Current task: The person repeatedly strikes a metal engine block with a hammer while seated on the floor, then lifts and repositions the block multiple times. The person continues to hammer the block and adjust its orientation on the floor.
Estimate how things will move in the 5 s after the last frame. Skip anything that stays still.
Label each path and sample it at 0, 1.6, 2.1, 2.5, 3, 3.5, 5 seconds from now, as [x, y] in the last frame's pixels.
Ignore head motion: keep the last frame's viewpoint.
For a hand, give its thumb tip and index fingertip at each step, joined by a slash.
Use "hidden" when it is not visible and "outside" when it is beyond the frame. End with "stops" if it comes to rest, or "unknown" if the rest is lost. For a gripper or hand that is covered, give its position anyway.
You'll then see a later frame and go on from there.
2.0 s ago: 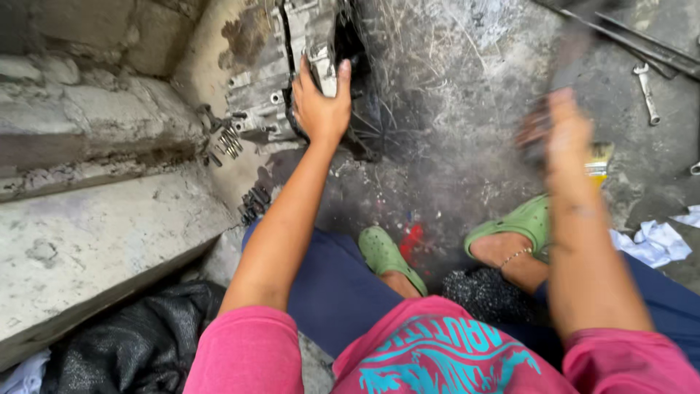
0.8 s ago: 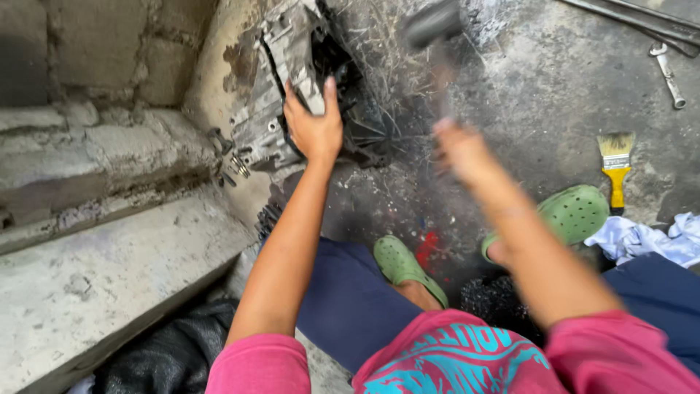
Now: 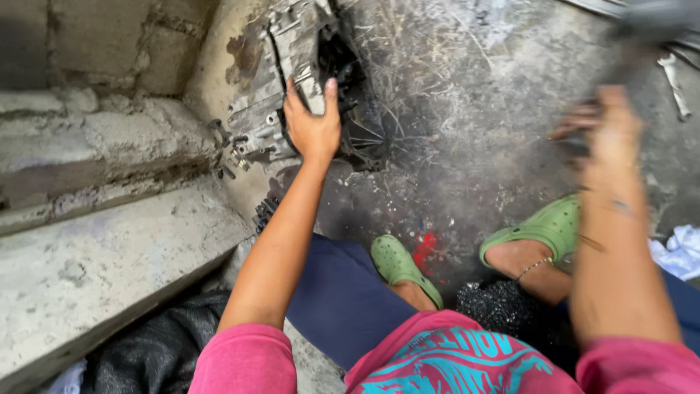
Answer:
grey metal engine block: [306, 90] [296, 93] [296, 95] [298, 91] [291, 91] [292, 93] [290, 102]
black rubber mallet: [629, 60] hidden [668, 119] [421, 78] [623, 55] hidden [586, 105]
left hand: [333, 85]/[288, 78] [335, 79]/[289, 73] [334, 76]/[287, 74] [336, 71]/[287, 69] [334, 72]/[287, 71] [331, 80]/[286, 76] [319, 58]/[293, 53]

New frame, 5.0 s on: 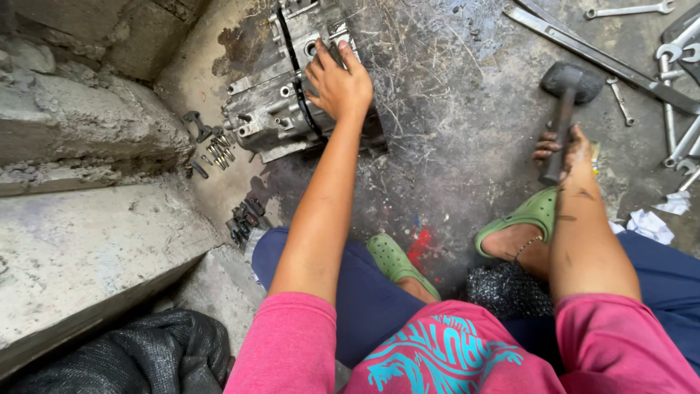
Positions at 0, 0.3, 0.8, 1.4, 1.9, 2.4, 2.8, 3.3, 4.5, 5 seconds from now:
grey metal engine block: [303, 82] [306, 79] [306, 76] [310, 72] [314, 77] [309, 73] [305, 75] [319, 71] [317, 77] [307, 67]
black rubber mallet: [565, 109] [476, 100] [617, 85] [552, 56] [442, 101] [392, 115] [580, 86] [433, 116] [493, 57] [493, 57]
left hand: [344, 38]/[313, 35] [339, 43]/[309, 38] [329, 57]/[302, 51] [319, 63]/[294, 54] [313, 63]/[289, 56] [312, 62]/[288, 56] [309, 65]/[289, 58] [325, 53]/[297, 60] [349, 41]/[289, 32] [357, 60]/[295, 45]
right hand: [568, 107]/[541, 113] [468, 106]/[455, 122] [610, 80]/[587, 93] [562, 64]/[535, 64] [443, 117]/[434, 130] [426, 118]/[419, 135] [569, 90]/[537, 100] [443, 134]/[454, 144] [695, 314]/outside outside

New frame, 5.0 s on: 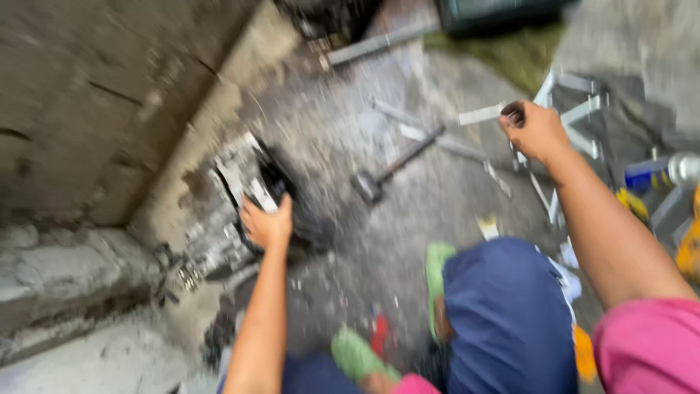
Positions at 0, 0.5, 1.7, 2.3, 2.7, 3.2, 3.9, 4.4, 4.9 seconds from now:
grey metal engine block: [249, 208] [236, 222] [248, 225] [253, 220] [252, 221] [252, 218] [249, 219] [245, 241] [250, 241]
left hand: [288, 194]/[238, 193] [286, 199]/[232, 193] [210, 240]/[193, 240] [213, 259]/[202, 279] [214, 261]/[205, 274] [215, 263]/[205, 271] [214, 263]/[202, 269] [221, 292]/[238, 283] [228, 291]/[246, 290]
right hand: [499, 121]/[508, 114] [327, 91]/[335, 77] [262, 184]/[278, 159] [260, 169]/[280, 154] [256, 176]/[278, 166] [252, 179]/[271, 167] [251, 185]/[275, 175] [260, 238]/[281, 217] [272, 218]/[286, 191]

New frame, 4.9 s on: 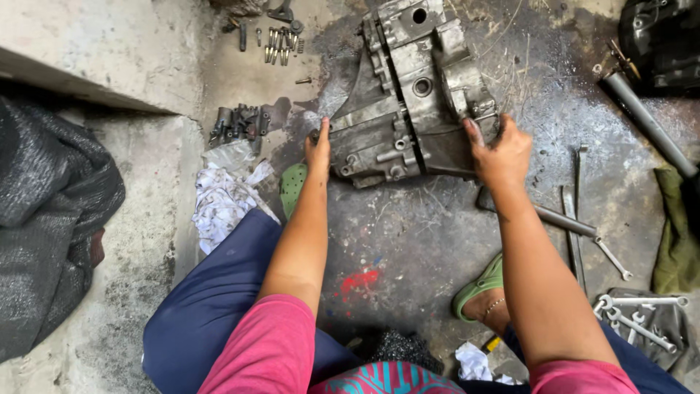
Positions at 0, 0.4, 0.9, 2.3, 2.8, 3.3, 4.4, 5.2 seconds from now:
grey metal engine block: [407, 104] [409, 99] [415, 101] [490, 167] [488, 170] [487, 191] [487, 155] [492, 153]
left hand: [328, 108]/[328, 124] [333, 88]/[321, 102] [346, 78]/[324, 96] [426, 131]/[391, 136] [423, 130]/[395, 133] [416, 137]/[388, 136] [420, 120]/[395, 128] [418, 119]/[396, 134]
right hand: [465, 123]/[499, 119] [455, 145]/[484, 148] [461, 144]/[488, 149] [546, 218]/[556, 226] [544, 220]/[555, 225] [548, 225]/[556, 228] [535, 210]/[560, 218] [523, 215]/[548, 224]

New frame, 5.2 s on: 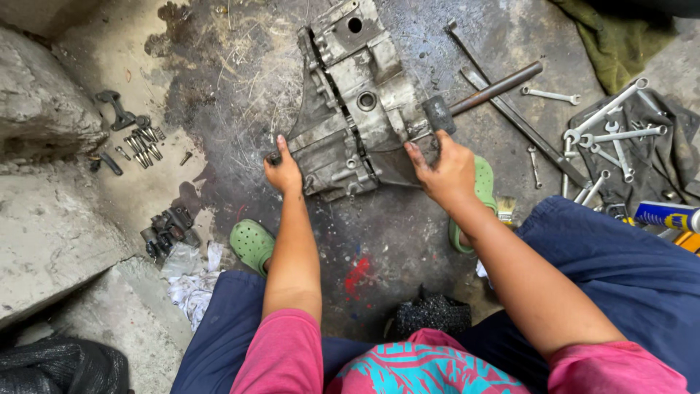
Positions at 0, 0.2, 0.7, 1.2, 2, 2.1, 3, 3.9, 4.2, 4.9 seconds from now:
grey metal engine block: [352, 109] [355, 107] [358, 98] [382, 103] [357, 104] [356, 105] [349, 105] [349, 96] [341, 87] [332, 93]
left hand: [278, 127]/[278, 149] [279, 124]/[277, 147] [297, 116]/[262, 125] [352, 128]/[341, 115] [305, 157]/[283, 139] [311, 164]/[284, 140] [353, 178]/[323, 142] [415, 165]/[369, 134] [415, 136]/[359, 105] [396, 138]/[347, 86]
right hand: [407, 147]/[438, 133] [402, 145]/[433, 129] [388, 133]/[413, 123] [365, 133]/[385, 134] [358, 128]/[367, 133] [384, 101]/[401, 101] [356, 73]/[401, 28] [359, 93]/[391, 51] [347, 63]/[383, 26] [341, 50]/[373, 42]

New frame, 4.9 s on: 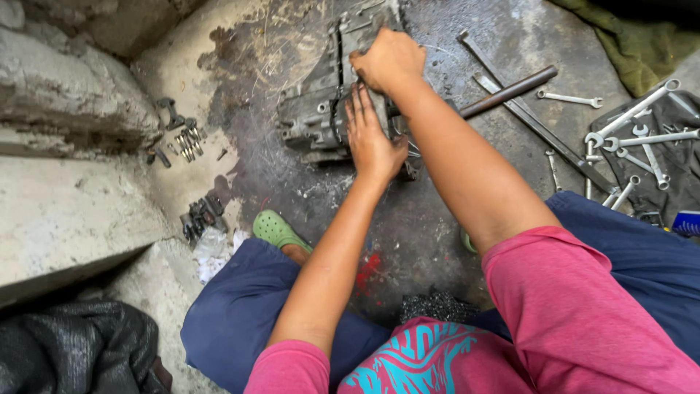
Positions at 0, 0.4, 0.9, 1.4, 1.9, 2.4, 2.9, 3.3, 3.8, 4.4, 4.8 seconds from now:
grey metal engine block: [345, 93] [356, 95] [385, 84] [393, 80] [407, 74] [413, 71] [397, 85] [403, 96] [416, 82] [407, 78] [407, 82]
black rubber mallet: [487, 103] [487, 103] [487, 103] [487, 103] [497, 101] [519, 127] [497, 149] [478, 167] [547, 153] [468, 152] [537, 165]
left hand: [403, 134]/[356, 85] [418, 154]/[391, 95] [443, 153]/[435, 94] [441, 147]/[430, 89] [438, 130]/[426, 80] [437, 130]/[427, 78] [441, 124]/[429, 76] [443, 116]/[427, 68] [442, 108]/[424, 62] [434, 111]/[417, 64] [430, 114]/[416, 68]
right hand: [353, 55]/[383, 49] [394, 63]/[420, 55] [436, 64]/[453, 60] [554, 32]/[579, 16] [477, 114]/[472, 95] [485, 123]/[499, 112] unknown

